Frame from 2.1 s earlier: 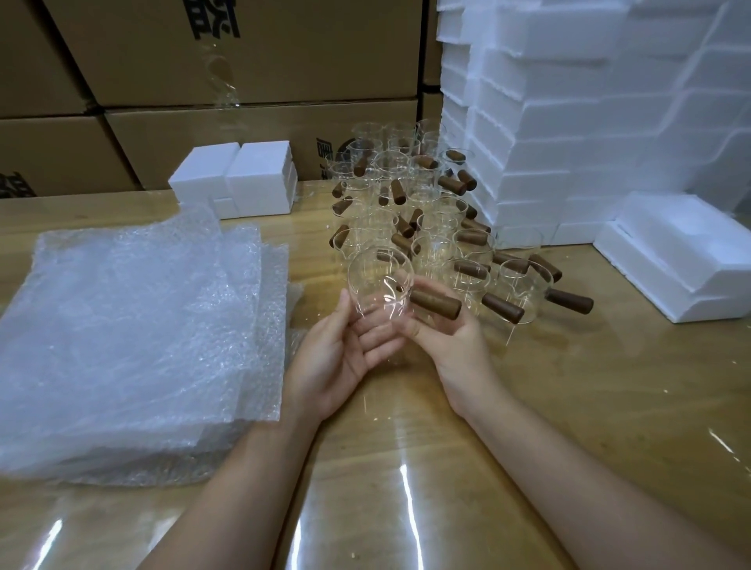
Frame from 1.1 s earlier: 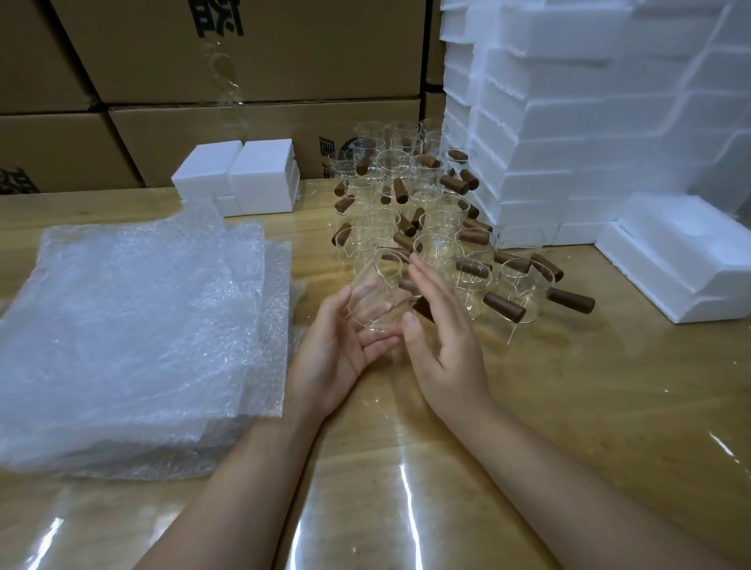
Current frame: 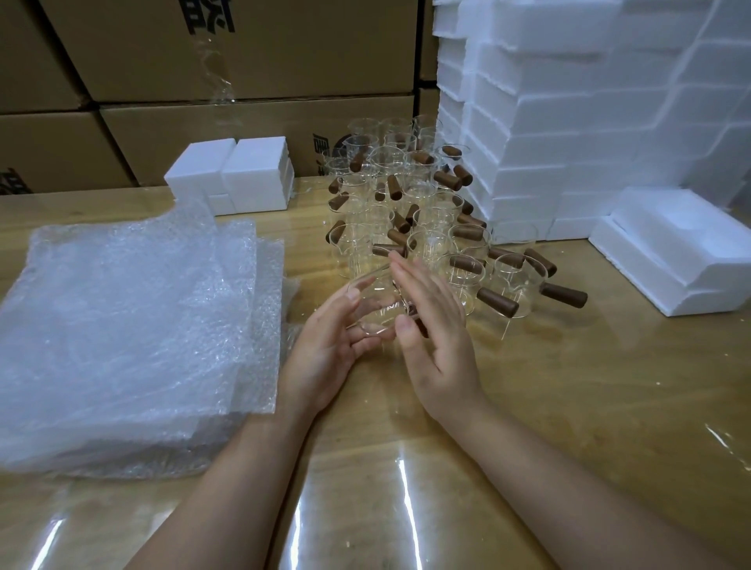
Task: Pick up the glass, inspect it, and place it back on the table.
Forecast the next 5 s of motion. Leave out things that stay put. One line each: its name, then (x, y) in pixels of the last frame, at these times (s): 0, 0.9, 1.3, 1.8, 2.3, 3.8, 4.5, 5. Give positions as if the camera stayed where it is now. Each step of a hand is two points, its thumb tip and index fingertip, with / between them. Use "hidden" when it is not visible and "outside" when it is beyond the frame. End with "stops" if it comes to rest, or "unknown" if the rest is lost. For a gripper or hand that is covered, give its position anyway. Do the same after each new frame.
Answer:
glass cup with wooden handle: (379, 301) (372, 299) (357, 295) (372, 289) (382, 310) (378, 310) (361, 298) (371, 316)
left hand: (362, 293)/(384, 275) (344, 285)/(379, 277) (330, 279)/(363, 272) (345, 278)/(366, 268) (354, 291)/(383, 280) (355, 281)/(394, 297) (331, 280)/(393, 310) (346, 283)/(401, 310)
right hand: (402, 308)/(394, 262) (404, 301)/(396, 258) (401, 301)/(387, 266) (394, 309)/(376, 307) (408, 301)/(387, 288) (376, 314)/(393, 258) (379, 322)/(375, 267) (364, 336)/(368, 272)

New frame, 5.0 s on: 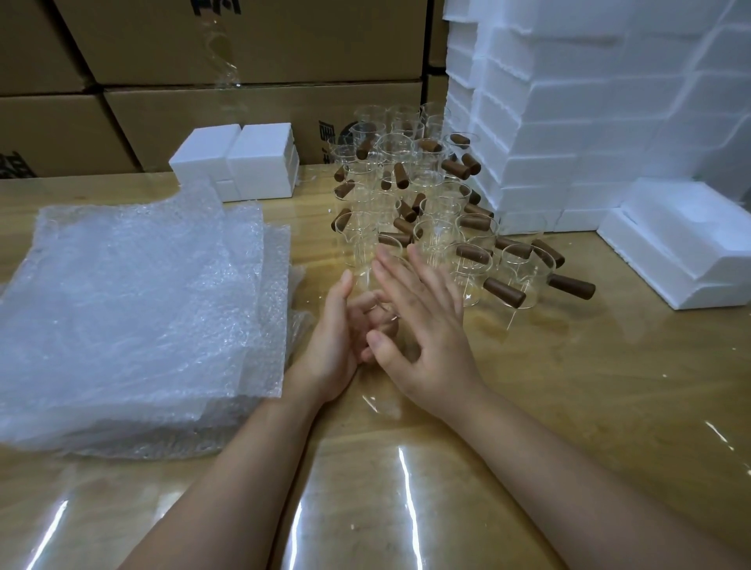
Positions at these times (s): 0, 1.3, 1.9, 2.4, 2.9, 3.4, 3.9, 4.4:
glass cup with wooden handle: (378, 303) (394, 324) (394, 285) (356, 271) (369, 295) (360, 303) (365, 323) (400, 301)
left hand: (353, 270)/(407, 298) (386, 282)/(404, 325) (405, 305)/(389, 259) (336, 259)/(369, 258) (338, 260)/(368, 261) (340, 267)/(360, 261) (356, 273)/(394, 275) (391, 300)/(386, 260)
right hand: (371, 322)/(375, 258) (370, 326)/(384, 278) (403, 296)/(403, 254) (370, 327)/(364, 297) (410, 288)/(404, 279) (393, 302)/(391, 315) (416, 294)/(408, 308) (439, 276)/(435, 309)

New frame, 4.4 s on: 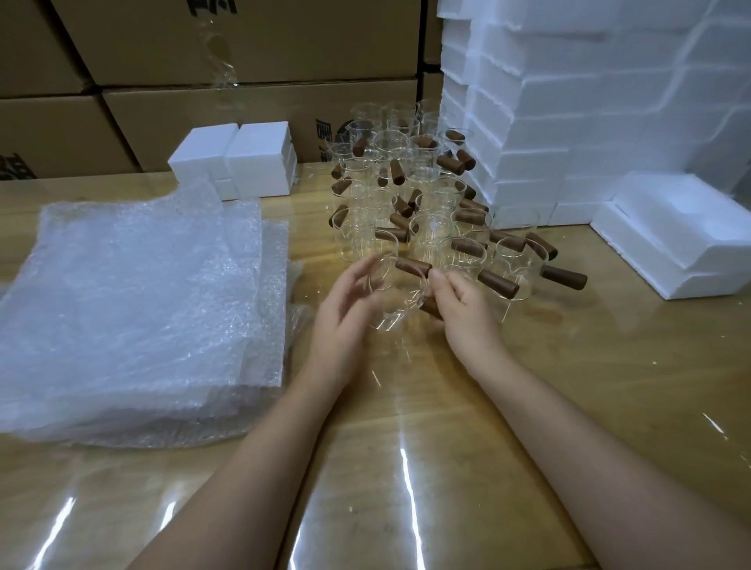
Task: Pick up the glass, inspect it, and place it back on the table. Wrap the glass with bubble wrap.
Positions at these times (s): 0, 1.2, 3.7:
glass cup with wooden handle: (395, 293) (385, 310) (376, 315)
bubble wrap bag: (138, 299) (145, 296) (218, 204)
left hand: (387, 292)/(382, 253) (227, 256)/(172, 263) (331, 262)/(301, 269)
right hand: (434, 269)/(431, 301) (426, 285)/(421, 287) (327, 238)/(296, 190)

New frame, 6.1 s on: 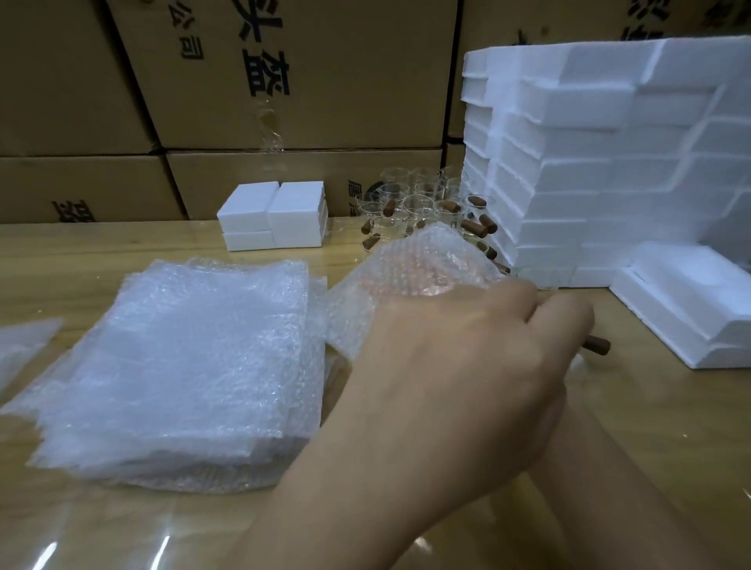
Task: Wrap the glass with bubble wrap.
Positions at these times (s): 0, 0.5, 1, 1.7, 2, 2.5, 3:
glass cup with wooden handle: hidden hidden hidden (417, 372) (424, 373) (495, 210) (443, 351)
bubble wrap bag: hidden hidden (422, 332) (375, 323) (369, 315) (392, 331) (409, 336)

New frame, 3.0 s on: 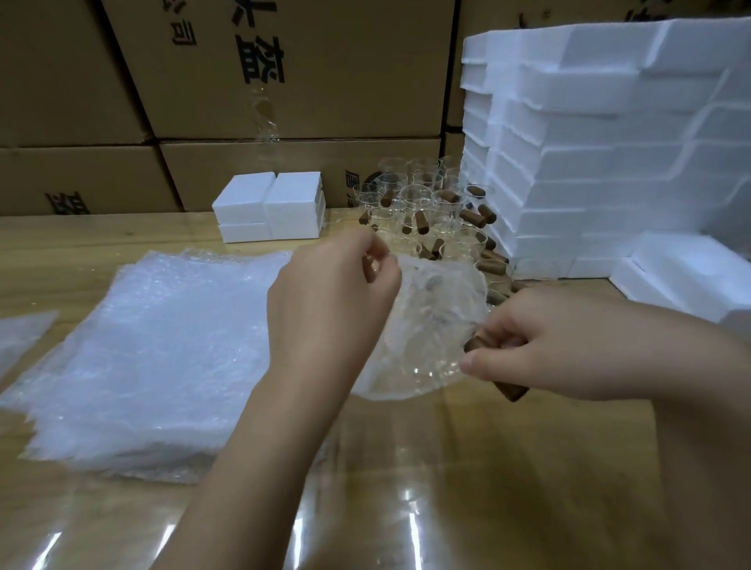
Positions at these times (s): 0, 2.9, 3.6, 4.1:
glass cup with wooden handle: (440, 341) (415, 330) (422, 355) (421, 354)
bubble wrap bag: (405, 326) (447, 322) (464, 373) (448, 374)
left hand: (386, 251)/(389, 265) (381, 259)/(419, 260) (419, 307)/(448, 301) (424, 304)/(449, 306)
right hand: (448, 357)/(517, 378) (470, 368)/(541, 423) (398, 311)/(404, 257) (427, 306)/(434, 306)

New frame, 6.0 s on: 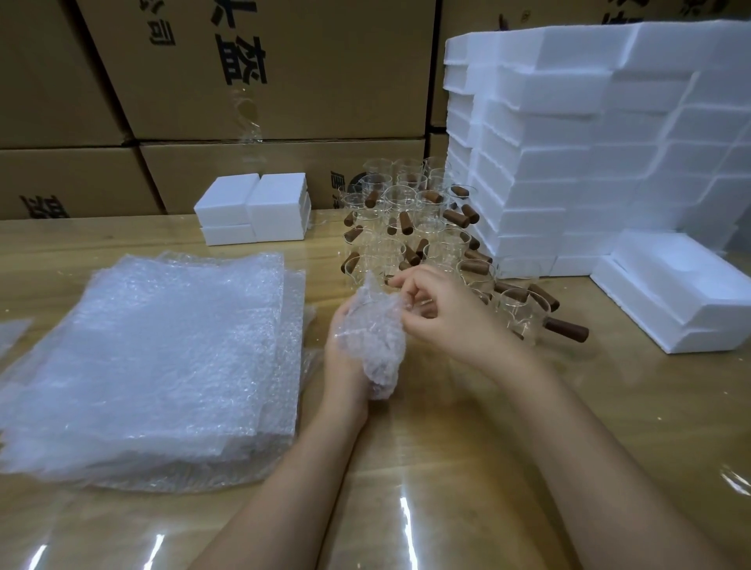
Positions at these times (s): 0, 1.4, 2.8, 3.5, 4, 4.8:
glass cup with wooden handle: (373, 335) (383, 322) (421, 299) (391, 309) (380, 315) (378, 323)
bubble wrap bag: (373, 335) (383, 320) (421, 297) (391, 306) (380, 314) (378, 323)
left hand: (360, 339)/(366, 329) (379, 331)/(366, 296) (415, 334)/(389, 294) (381, 324)/(388, 316) (376, 342)/(378, 304) (375, 339)/(358, 299)
right hand: (393, 313)/(404, 312) (366, 325)/(379, 280) (432, 282)/(434, 272) (381, 310)/(413, 289) (386, 328)/(370, 273) (391, 326)/(399, 304)

